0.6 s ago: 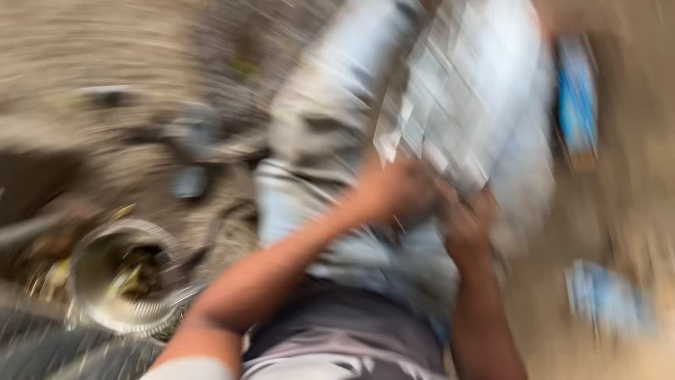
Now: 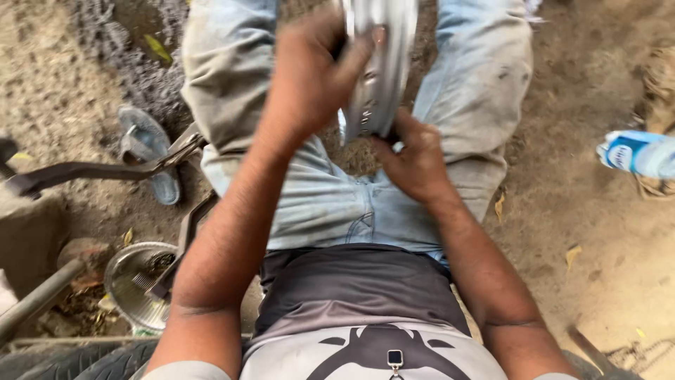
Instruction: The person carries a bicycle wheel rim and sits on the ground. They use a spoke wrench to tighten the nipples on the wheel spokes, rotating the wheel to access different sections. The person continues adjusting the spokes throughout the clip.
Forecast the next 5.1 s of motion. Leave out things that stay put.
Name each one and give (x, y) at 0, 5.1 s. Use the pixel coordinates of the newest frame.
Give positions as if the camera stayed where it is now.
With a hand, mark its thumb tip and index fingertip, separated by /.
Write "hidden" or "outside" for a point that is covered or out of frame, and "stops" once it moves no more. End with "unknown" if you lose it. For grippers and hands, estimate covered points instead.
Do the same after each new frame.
chrome spoked wheel: (378, 63) (274, 106)
left hand: (373, 31)/(366, 38) (143, 48)/(137, 14)

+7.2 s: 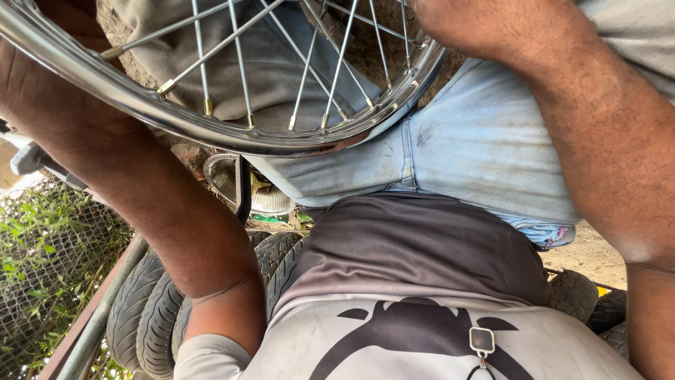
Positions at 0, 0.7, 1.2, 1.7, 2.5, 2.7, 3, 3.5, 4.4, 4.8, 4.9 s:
chrome spoked wheel: (264, 58) (272, 60) (279, 62) (285, 51) (279, 50) (279, 49) (274, 37) (268, 27) (280, 30) (266, 23) (267, 27)
small metal spoke wrench: hidden hidden (350, 42) (319, 108) (313, 110) hidden hidden hidden (327, 113) (285, 87) (274, 88)

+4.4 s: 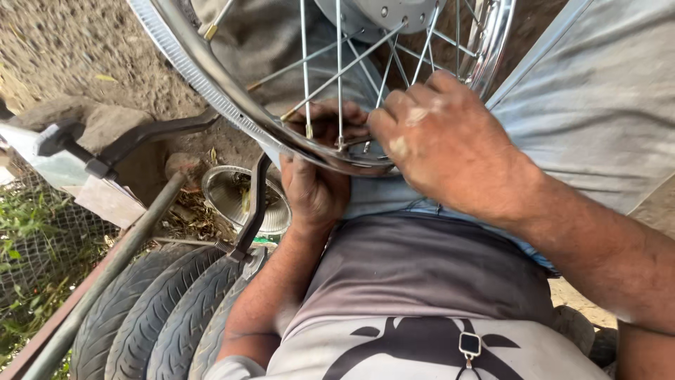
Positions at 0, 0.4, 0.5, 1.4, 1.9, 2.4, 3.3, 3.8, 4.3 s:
chrome spoked wheel: (332, 63) (319, 56) (317, 60) (326, 63) (330, 55) (318, 70) (310, 64) (316, 61) (283, 34)
small metal spoke wrench: (361, 140) (340, 112) (325, 113) (336, 133) (422, 75) (374, 81) (357, 111) (349, 126) hidden
left hand: (301, 153)/(322, 115) (296, 155)/(293, 91) (299, 157)/(298, 107) (301, 155)/(302, 125) (311, 148)/(337, 116) (239, 116)/(199, 66) (309, 154)/(341, 80) (320, 171)/(294, 112) (320, 167)/(304, 144)
right hand: (396, 123)/(394, 113) (377, 124)/(384, 106) (353, 128)/(359, 102) (367, 111)/(370, 120) (440, 86)/(453, 74) (391, 108)/(380, 100) (487, 33)/(482, 40) (388, 138)/(394, 125) (319, 130)/(311, 122)

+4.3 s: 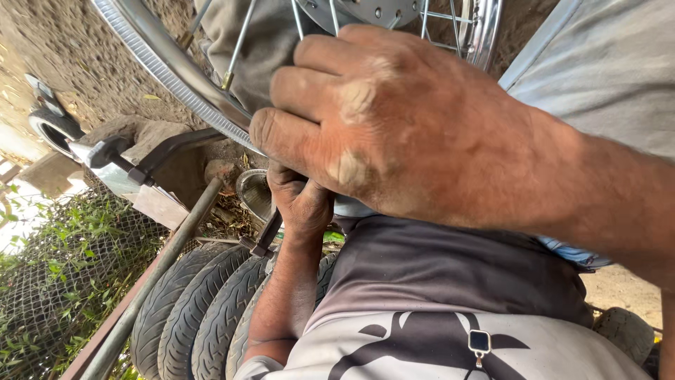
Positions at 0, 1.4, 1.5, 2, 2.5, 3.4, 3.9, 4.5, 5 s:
chrome spoked wheel: (285, 42) (306, 54) (305, 51) (305, 56) (309, 62) (308, 61) (313, 56) (308, 50) (306, 50)
small metal spoke wrench: hidden hidden (372, 132) (375, 149) (371, 153) (368, 149) (375, 136) stops
left hand: (328, 167)/(313, 145) (370, 161)/(345, 119) (365, 159)/(347, 120) (366, 167)/(357, 137) (366, 168)/(359, 141) (370, 167)/(359, 141) (365, 169)/(358, 127) (361, 163)/(351, 125) (365, 163)/(356, 131)
right hand: (292, 134)/(291, 126) (424, 101)/(447, 110) (412, 130)/(422, 128) (389, 147)/(398, 134) (418, 148)/(420, 143) (394, 142)/(418, 153) (416, 104)/(424, 103) (418, 107)/(412, 96) (402, 105)/(419, 101)

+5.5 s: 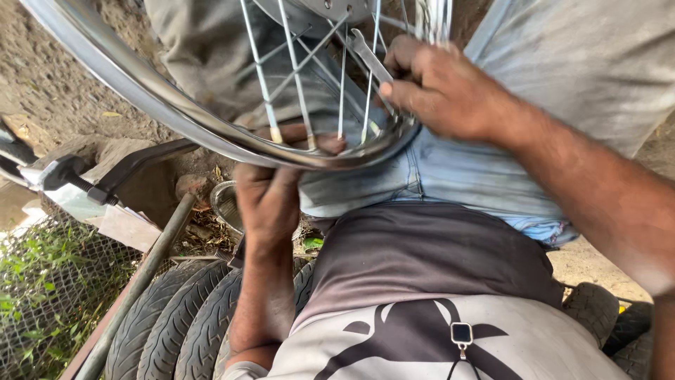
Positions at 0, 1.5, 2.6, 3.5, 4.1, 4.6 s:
chrome spoked wheel: (269, 63) (261, 71) (252, 73) (258, 84) (264, 80) (266, 85)
small metal spoke wrench: (374, 63) (332, 139) (401, 31) (399, 49) (408, 34) (408, 36)
left hand: (303, 150)/(310, 128) (317, 166)/(299, 127) (321, 166)/(329, 135) (338, 176)/(324, 155) (227, 172)/(217, 131) (276, 170)/(294, 141)
right hand: (384, 91)/(397, 83) (355, 124)/(376, 124) (390, 47)/(406, 33) (418, 60)/(420, 55) (423, 44)/(422, 44) (426, 48)/(430, 64)

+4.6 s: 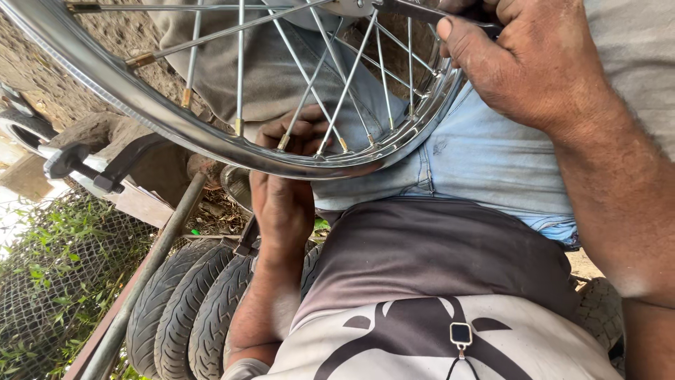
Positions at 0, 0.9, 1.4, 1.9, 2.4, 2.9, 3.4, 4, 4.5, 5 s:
chrome spoked wheel: (269, 69) outside outside outside outside outside outside outside outside outside
small metal spoke wrench: (427, 14) outside outside outside outside hidden hidden hidden hidden hidden
left hand: (279, 162)/(300, 128) (367, 60)/(390, 7) outside outside outside outside outside outside outside outside
right hand: (448, 25)/(452, 42) outside outside outside outside outside outside outside outside outside

